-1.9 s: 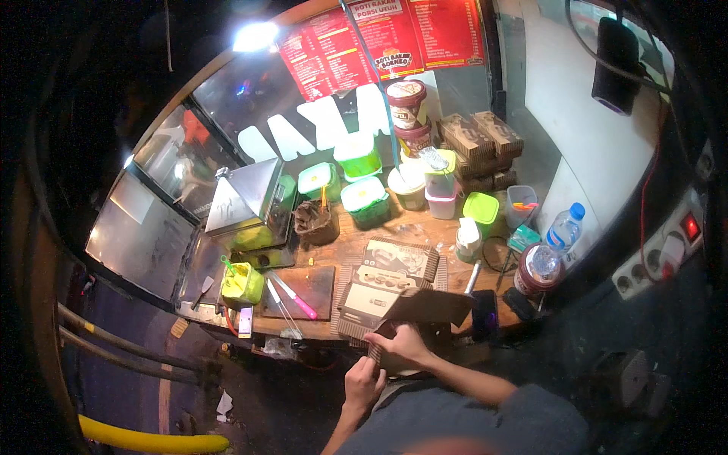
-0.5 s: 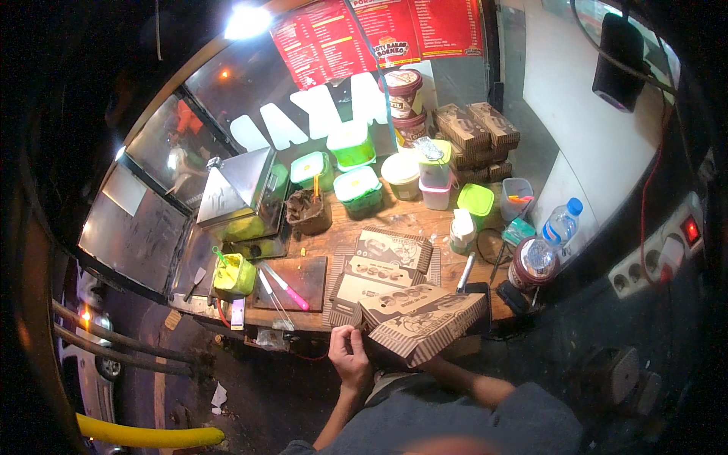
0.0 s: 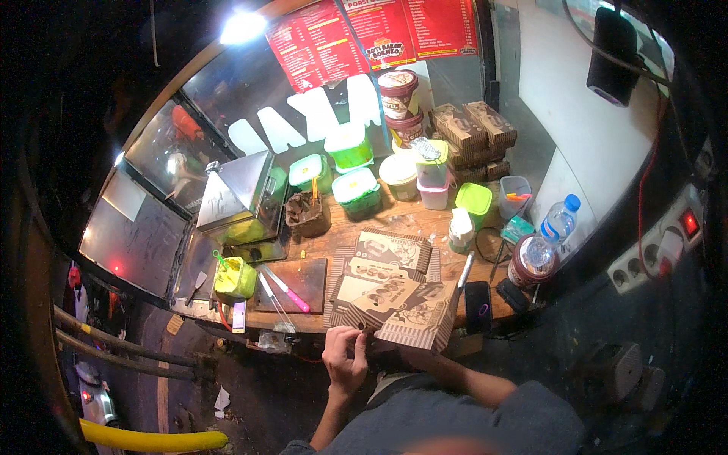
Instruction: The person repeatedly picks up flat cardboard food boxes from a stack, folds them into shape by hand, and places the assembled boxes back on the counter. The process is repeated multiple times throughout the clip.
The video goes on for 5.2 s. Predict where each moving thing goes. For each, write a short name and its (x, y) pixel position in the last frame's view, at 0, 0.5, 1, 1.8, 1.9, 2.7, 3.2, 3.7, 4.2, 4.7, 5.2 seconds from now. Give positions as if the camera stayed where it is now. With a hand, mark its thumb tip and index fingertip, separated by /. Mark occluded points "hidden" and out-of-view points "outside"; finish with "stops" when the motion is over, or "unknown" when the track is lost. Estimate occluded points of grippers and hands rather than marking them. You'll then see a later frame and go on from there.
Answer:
brown printed cardboard food box: (407, 315) (422, 334) (436, 354) (400, 348) (402, 350) (405, 326) (408, 327) (404, 327) (373, 351) (402, 346) (407, 370)
left hand: (363, 334)/(359, 333) (372, 346)/(367, 341) (398, 366)/(400, 334) (363, 336)/(362, 326) (360, 336)/(360, 328) (371, 348)/(374, 340) (367, 353)/(369, 348) (361, 352)/(358, 348) (316, 326)/(308, 316) (350, 336)/(355, 332) (365, 371)/(359, 357)
right hand: (366, 348)/(365, 335) (398, 362)/(397, 349) (399, 354)/(399, 340) (387, 325)/(387, 317) (387, 327)/(386, 320) (381, 348)/(384, 340) (381, 361)/(381, 352) (373, 362)/(370, 345) (392, 369)/(388, 351) (436, 302)/(435, 306) (462, 352)/(442, 336)

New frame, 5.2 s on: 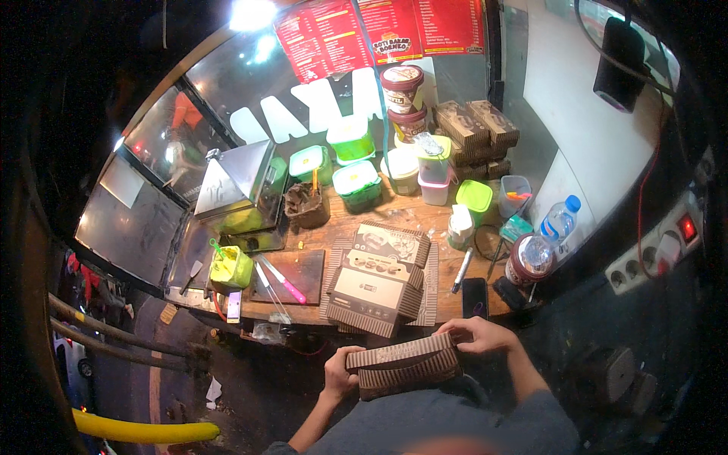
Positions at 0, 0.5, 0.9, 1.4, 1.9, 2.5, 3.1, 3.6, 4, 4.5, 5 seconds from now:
brown printed cardboard food box: (404, 364) (407, 364) (409, 367) (397, 357) (378, 323) (471, 110) (468, 102) stops
brown printed cardboard food box: (377, 279) (377, 279) (377, 279) (377, 279) (377, 279) (377, 279) (377, 279) (371, 276) (354, 259) (394, 245) (345, 298)
left hand: (361, 364)/(356, 349) (375, 373)/(372, 356) (382, 395)/(370, 356) (398, 372)/(387, 332) (349, 325)/(370, 314) (354, 328)/(357, 330) (356, 325)/(363, 323) (347, 309)/(361, 311) (354, 324)/(355, 319) (375, 341)/(378, 343) (412, 317)/(400, 302)
right hand: (458, 347)/(439, 331) (459, 351)/(442, 332) (456, 382)/(441, 335) (421, 372)/(403, 340) (396, 329)/(382, 290) (473, 125)/(472, 94) (363, 307)/(359, 284) (371, 306)/(373, 304) (399, 270)/(404, 268) (460, 276)/(463, 270) (387, 341)/(396, 333)

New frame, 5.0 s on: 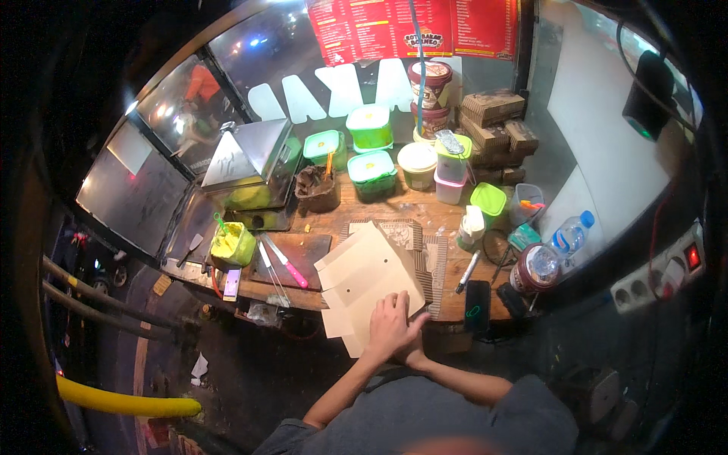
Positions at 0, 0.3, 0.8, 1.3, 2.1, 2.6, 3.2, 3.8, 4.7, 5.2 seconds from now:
brown printed cardboard food box: (370, 287) (363, 289) (357, 300) (355, 298) (385, 298) (363, 303) (298, 325) (295, 329) (310, 323) (289, 336)
left hand: (416, 313)/(406, 296) (400, 326)/(402, 315) (396, 337)/(394, 334) (389, 332)/(387, 329) (391, 344)/(386, 337) (394, 348)/(393, 339) (351, 308)/(348, 306) (389, 350)/(384, 331) (388, 339)/(373, 315) (363, 326)/(359, 321)
right hand: (386, 335)/(396, 327) (412, 313)/(414, 308) (411, 312)/(411, 319) (402, 324)/(400, 327) (387, 337)/(390, 335) (395, 325)/(397, 322) (395, 334)/(399, 331) (388, 333)/(391, 330) (397, 318)/(392, 306) (391, 324)/(389, 315)

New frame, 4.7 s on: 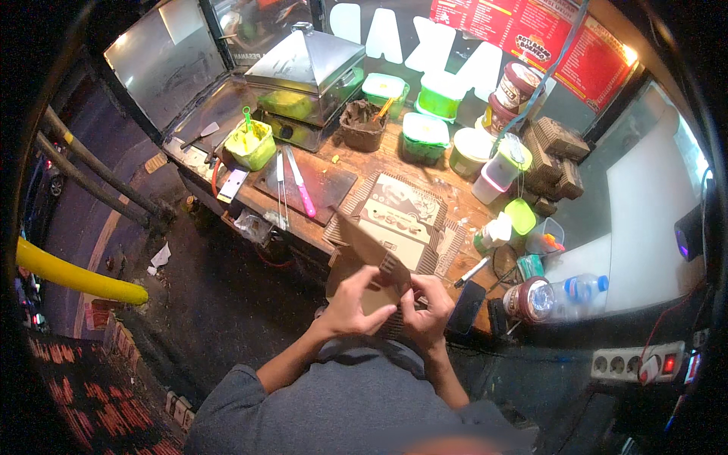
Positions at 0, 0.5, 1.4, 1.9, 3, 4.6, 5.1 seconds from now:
brown printed cardboard food box: (370, 273) (347, 287) (377, 277) (378, 267) (370, 267) (374, 256) (385, 252)
left hand: (392, 308)/(386, 277) (376, 286)/(375, 278) (384, 283)/(380, 283) (386, 277)/(381, 278) (381, 281)/(379, 279) (320, 281)/(319, 280) (338, 293)/(335, 285)
right hand: (408, 289)/(409, 276) (402, 294)/(405, 284) (401, 285)/(402, 283) (400, 281)/(402, 280) (388, 283)/(392, 283) (349, 307)/(351, 304) (341, 302)/(345, 296)

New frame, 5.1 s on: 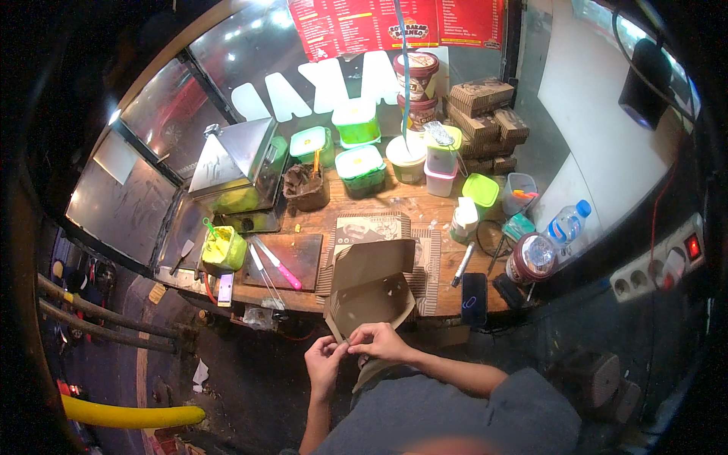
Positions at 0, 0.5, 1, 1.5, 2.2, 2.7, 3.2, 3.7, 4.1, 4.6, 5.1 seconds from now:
brown printed cardboard food box: (369, 291) (383, 294) (392, 310) (405, 303) (424, 338) (389, 307) (392, 318) (410, 326) (416, 316) (388, 325) (395, 349)
left hand: (345, 344)/(339, 338) (349, 340)/(342, 336) (348, 328)/(344, 325) (356, 329)/(353, 323) (379, 349)/(371, 325) (355, 333)/(348, 314) (365, 329)/(365, 305) (360, 327)/(363, 322) (376, 335)/(375, 333) (323, 304)/(311, 288) (340, 346)/(350, 324)
right hand: (350, 350)/(353, 343) (347, 331)/(346, 313) (360, 313)/(365, 305) (380, 334)/(379, 322) (393, 333)/(393, 323) (375, 336)/(376, 324) (382, 322)/(383, 313) (382, 332)/(383, 323) (383, 336)/(383, 325) (448, 298)/(464, 263) (448, 314)/(434, 291)

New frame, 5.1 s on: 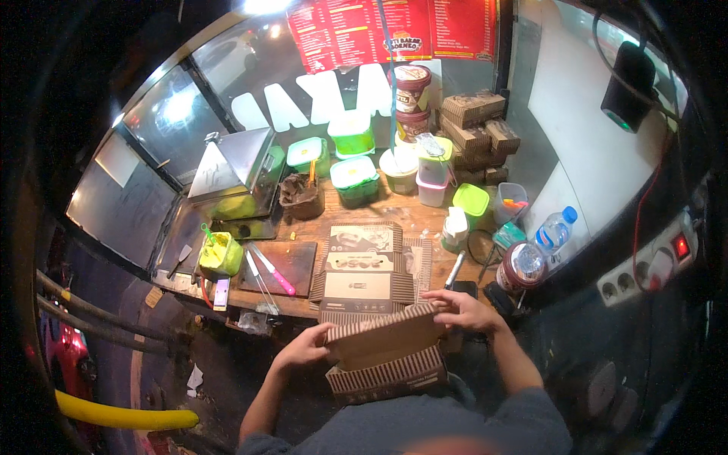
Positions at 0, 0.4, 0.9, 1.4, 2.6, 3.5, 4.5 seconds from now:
brown printed cardboard food box: (384, 354) (389, 369) (394, 367) (396, 362) (400, 369) (390, 351) (485, 118)
left hand: (331, 350)/(341, 329) (353, 363)/(342, 348) (361, 375)/(354, 348) (372, 375)/(350, 345) (370, 379)/(362, 356) (398, 373)/(379, 332) (341, 316)/(342, 319)
right hand: (437, 320)/(423, 297) (450, 352)/(427, 334) (449, 357)/(430, 333) (447, 351)/(430, 328) (455, 361)/(440, 338) (409, 369)/(395, 332) (479, 144)/(490, 110)

